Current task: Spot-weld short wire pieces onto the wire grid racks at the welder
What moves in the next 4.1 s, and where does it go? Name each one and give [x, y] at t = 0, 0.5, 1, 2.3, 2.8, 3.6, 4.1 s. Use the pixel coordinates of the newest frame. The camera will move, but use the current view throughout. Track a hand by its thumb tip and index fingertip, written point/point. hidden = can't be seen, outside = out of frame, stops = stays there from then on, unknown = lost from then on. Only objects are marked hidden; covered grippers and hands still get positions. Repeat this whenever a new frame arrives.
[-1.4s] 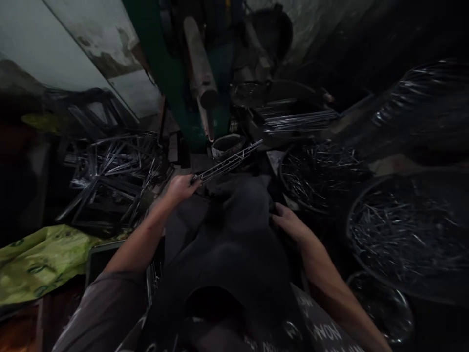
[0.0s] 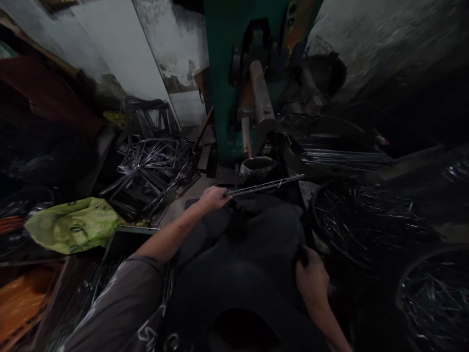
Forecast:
framed wire grid rack: [262, 186] [263, 188] [270, 172] [268, 161] [266, 155] [268, 151] [271, 149]
short wire piece: hidden hidden [268, 194] [253, 173] [252, 166] [249, 168] hidden
left hand: [230, 197]/[224, 197] [230, 198]/[224, 199] [238, 188]/[231, 190] [243, 180]/[236, 183] [243, 172]/[236, 177] [243, 170]/[240, 173] [249, 166]/[244, 169]
right hand: [298, 255]/[298, 248] [301, 253]/[302, 253] [272, 195]/[276, 193] [252, 173]/[258, 174] [251, 165]/[258, 165] [249, 171]/[253, 171] [249, 182]/[252, 180]

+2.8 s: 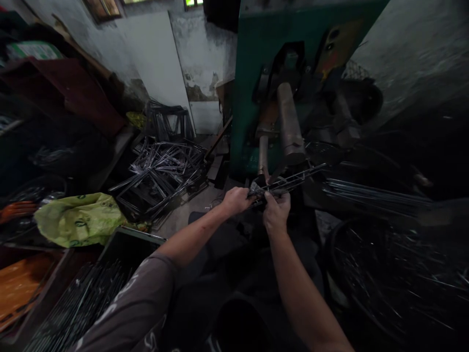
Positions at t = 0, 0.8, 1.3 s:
left hand: [257, 197]/[248, 199] [257, 194]/[253, 196] [264, 191]/[258, 192]
right hand: [267, 192]/[275, 193] [265, 198]/[268, 197] [263, 208]/[265, 206]

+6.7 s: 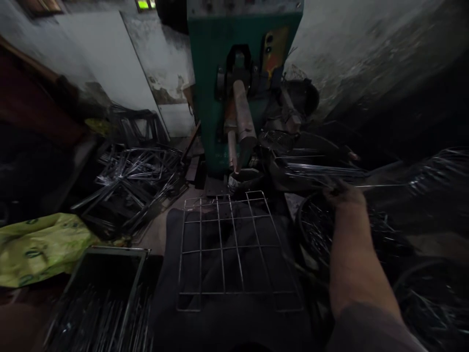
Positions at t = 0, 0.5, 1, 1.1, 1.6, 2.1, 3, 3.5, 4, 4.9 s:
rectangular wire frame: [370, 187] [390, 205] [350, 248] [328, 275] [260, 281] [239, 253] [238, 245] [237, 252] [232, 248] [236, 247]
right hand: [338, 174]/[328, 175] [329, 205]/[328, 195] [273, 309]/[268, 314] [241, 315]/[234, 322] [289, 268]/[279, 256] [281, 239]/[279, 236] [272, 212]/[271, 212] [270, 209]/[269, 206] [346, 217]/[347, 214] [376, 217]/[377, 221]

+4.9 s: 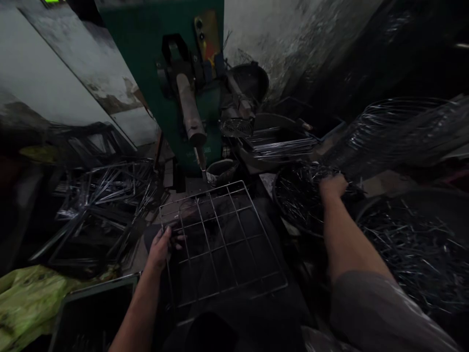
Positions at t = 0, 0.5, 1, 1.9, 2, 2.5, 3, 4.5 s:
wire grid panel: [218, 243] [218, 241] [223, 245] [206, 247] [207, 247] [207, 245] [201, 241] [201, 238]
rectangular wire frame: [220, 243] [220, 241] [227, 242] [216, 241] [216, 241] [216, 239] [213, 234] [213, 232]
U-shaped wire piece: hidden hidden hidden [209, 204] [210, 203] [205, 201] [202, 200] [201, 197]
left hand: [173, 229]/[175, 225] [175, 227]/[176, 223] [168, 225]/[180, 221] [164, 227]/[176, 224] [164, 227]/[176, 224] [162, 231]/[173, 222] [154, 236]/[166, 226] [155, 233]/[167, 224]

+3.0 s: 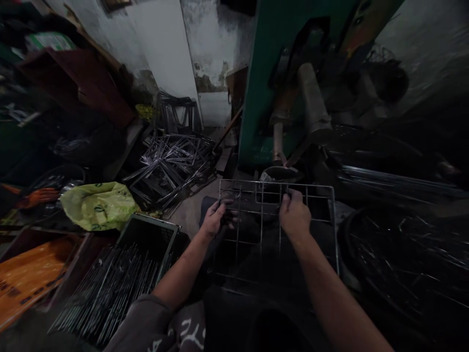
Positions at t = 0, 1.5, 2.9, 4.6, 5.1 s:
wire grid panel: [271, 231] [272, 229] [278, 214] [299, 223] [301, 223]
rectangular wire frame: [276, 231] [276, 229] [283, 214] [304, 223] [305, 223]
U-shaped wire piece: [271, 195] [270, 192] [272, 180] [298, 180] [298, 180]
left hand: [224, 205]/[230, 202] [226, 203]/[232, 201] [233, 192]/[238, 190] [257, 187]/[261, 188] [258, 187]/[261, 187]
right hand: [286, 196]/[288, 192] [285, 199]/[284, 202] [286, 183]/[285, 186] [313, 188]/[309, 189] [314, 187]/[309, 188]

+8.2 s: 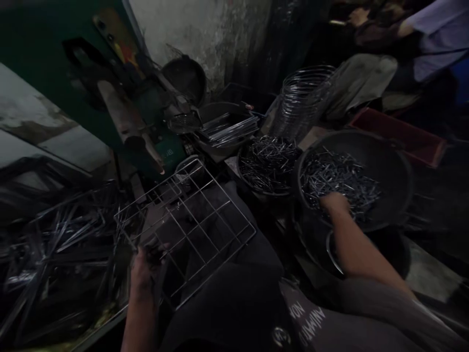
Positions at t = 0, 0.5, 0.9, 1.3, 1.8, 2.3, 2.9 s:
wire grid panel: [187, 228] [197, 227] stops
rectangular wire frame: [188, 228] [198, 226] stops
U-shaped wire piece: [188, 176] [175, 190] stops
left hand: [142, 241]/[157, 239] [144, 241]/[164, 236] [142, 241]/[163, 233] [139, 244]/[163, 234] [143, 244]/[167, 232] stops

